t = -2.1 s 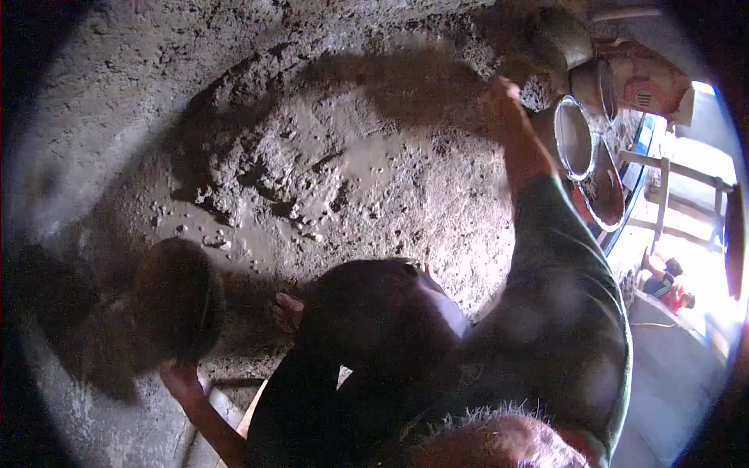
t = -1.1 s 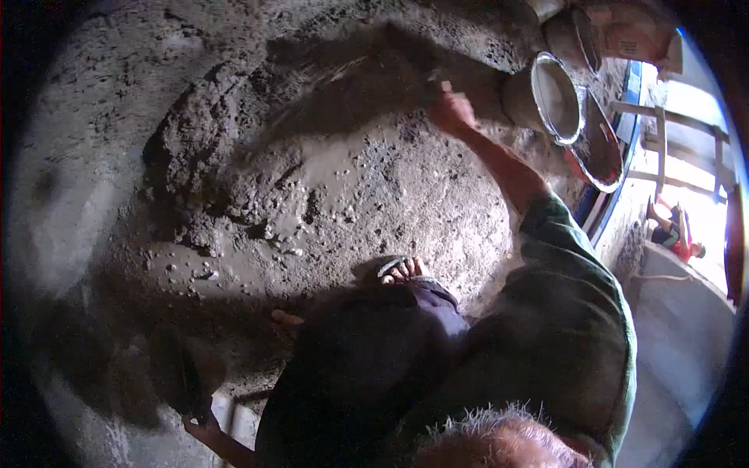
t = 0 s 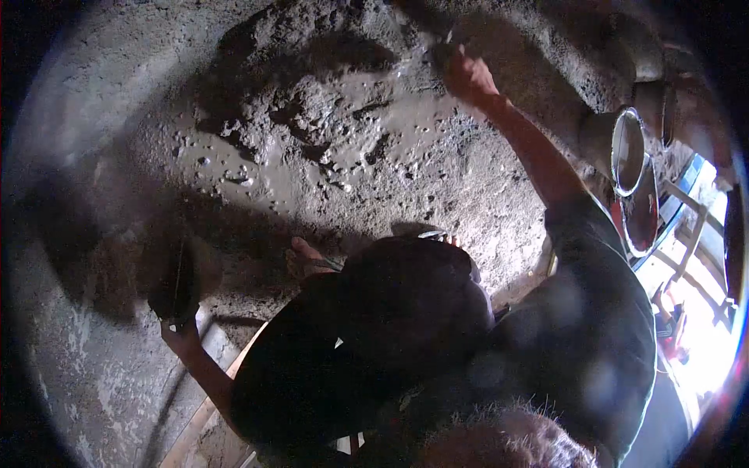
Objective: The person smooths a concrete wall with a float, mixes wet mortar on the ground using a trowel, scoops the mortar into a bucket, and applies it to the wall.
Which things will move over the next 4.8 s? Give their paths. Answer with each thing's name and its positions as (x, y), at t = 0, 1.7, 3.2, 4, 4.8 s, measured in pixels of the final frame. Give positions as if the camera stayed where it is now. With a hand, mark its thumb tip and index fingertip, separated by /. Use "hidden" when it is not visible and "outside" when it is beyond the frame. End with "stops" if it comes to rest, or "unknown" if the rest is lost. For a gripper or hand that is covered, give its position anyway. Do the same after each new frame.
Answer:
dark mortar bucket: (178, 269) (206, 251) (223, 258) (208, 265) (210, 267)
metal trowel with wooden handle: (431, 23) (457, 79) (300, 163) (246, 168) (472, 116)
left hand: (184, 308)/(174, 305) (207, 301)/(195, 293) (203, 287)/(198, 280) (226, 298)/(215, 287) (232, 312)/(224, 303)
right hand: (443, 71)/(446, 57) (433, 121)/(436, 119) (311, 194)/(300, 181) (267, 167)/(256, 162) (515, 229)/(521, 211)

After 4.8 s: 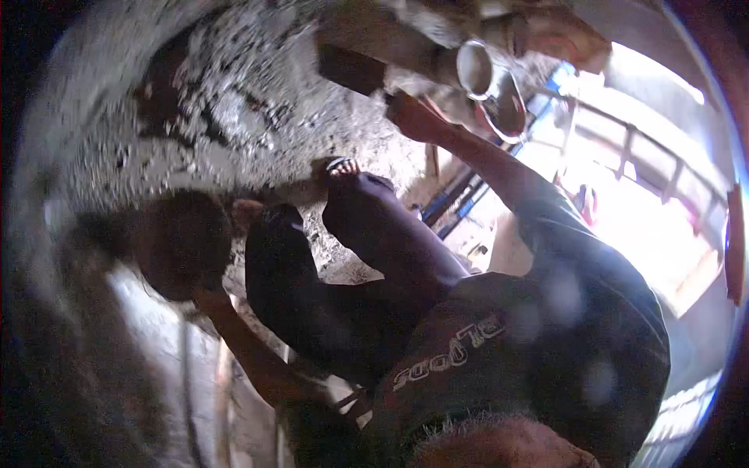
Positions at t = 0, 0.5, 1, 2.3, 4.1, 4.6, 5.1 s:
dark mortar bucket: (184, 243) (181, 258) (568, 25) hidden (709, 233) (689, 195) (666, 143)
metal trowel with wooden handle: (357, 74) (525, 111) (704, 122) hidden (719, 239) (699, 203) (708, 173)
left hand: (213, 274)/(204, 271) (219, 325)/(208, 315) (576, 120)/(556, 95) (690, 120)/(685, 93) (672, 285)/(668, 285) (664, 241)/(669, 239) (636, 199)/(635, 198)
right hand: (392, 121)/(392, 112) (539, 156)/(541, 153) (700, 153)/(695, 134) (700, 139)/(701, 127) (716, 213)/(719, 206) (699, 189)/(698, 172) (704, 154)/(707, 139)

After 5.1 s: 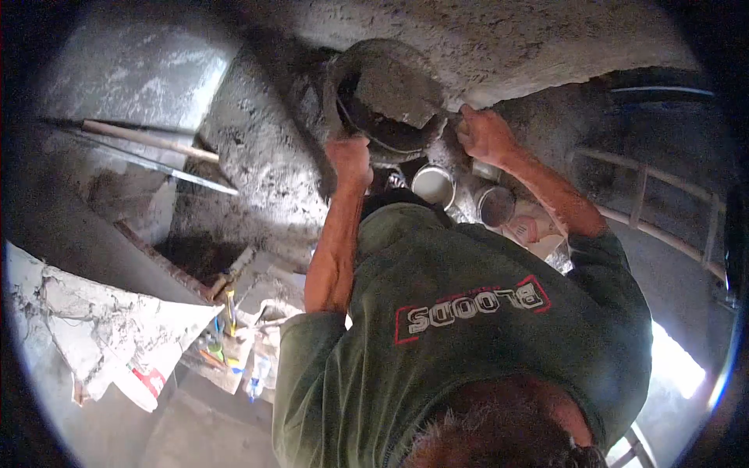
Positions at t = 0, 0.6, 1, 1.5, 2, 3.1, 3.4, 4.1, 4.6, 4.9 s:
dark mortar bucket: (384, 99) (282, 176) (256, 216) (296, 144) (284, 137) (243, 233) (250, 185) (290, 136) (290, 138) (284, 145)
metal trowel with wooden handle: (404, 96) (296, 154) (366, 96) (307, 160) (308, 154) (347, 3) (265, 133) (321, 151) (316, 129) (306, 132)
left hand: (362, 139)/(358, 133) (276, 210)/(265, 197) (253, 244)/(249, 235) (286, 187)/(277, 177) (279, 178)/(269, 167) (252, 257)/(243, 255) (254, 216)/(247, 211) (277, 176)/(264, 161) (289, 176)/(276, 164) (286, 179)/(271, 168)
right hand: (467, 133)/(468, 116) (394, 147)/(392, 131) (388, 122)/(386, 125) (345, 140)/(341, 132) (344, 154)/(348, 138) (339, 44)/(341, 55) (316, 124)/(320, 119) (356, 148)/(358, 137) (379, 145)/(376, 128) (372, 132)/(366, 118)

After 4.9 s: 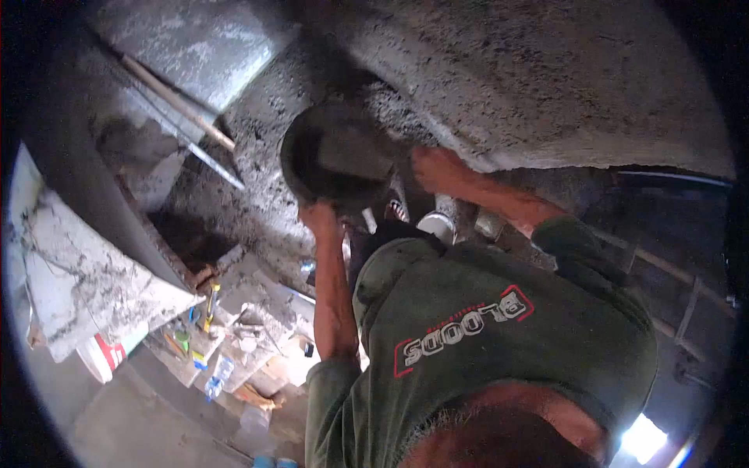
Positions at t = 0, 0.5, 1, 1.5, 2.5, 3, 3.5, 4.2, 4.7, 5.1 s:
dark mortar bucket: (337, 158) (284, 252) (307, 213) (381, 159) (325, 204) (299, 224) (403, 140) (454, 157) (465, 164) (442, 149)
metal trowel with wooden handle: (360, 152) (377, 88) (344, 174) (408, 163) (354, 219) (439, 189) (413, 161) (471, 170) (449, 176) (441, 164)
left hand: (330, 192)/(316, 176) (296, 283)/(281, 277) (300, 247)/(298, 240) (356, 193)/(346, 167) (314, 238)/(305, 227) (291, 257)/(282, 251) (359, 166)/(360, 149) (412, 153)/(416, 143) (436, 163)/(431, 141) (403, 158)/(401, 131)
right hand: (423, 172)/(421, 158) (395, 103)/(390, 108) (392, 170)/(387, 161) (446, 178)/(446, 170) (442, 217)/(431, 199) (447, 194)/(444, 193) (441, 188)/(445, 181) (488, 216)/(495, 212) (473, 210)/(479, 209) (455, 219)/(461, 217)

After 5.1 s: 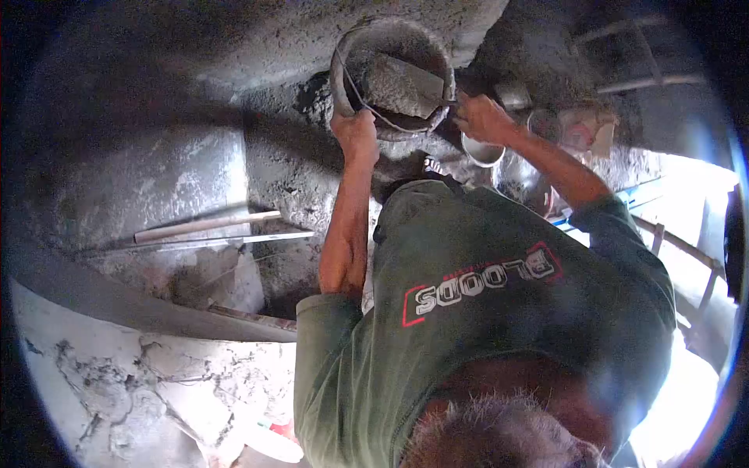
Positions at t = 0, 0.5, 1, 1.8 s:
dark mortar bucket: (392, 77) (398, 57) (353, 61) (281, 95)
metal trowel with wooden handle: (407, 88) (429, 56) (404, 57) hidden
left hand: (372, 111)/(353, 96) (373, 82)/(351, 74) (318, 78)/(313, 73) (270, 120)/(263, 117)
right hand: (459, 116)/(463, 110) (479, 94)/(482, 89) (410, 103)/(413, 103) unknown

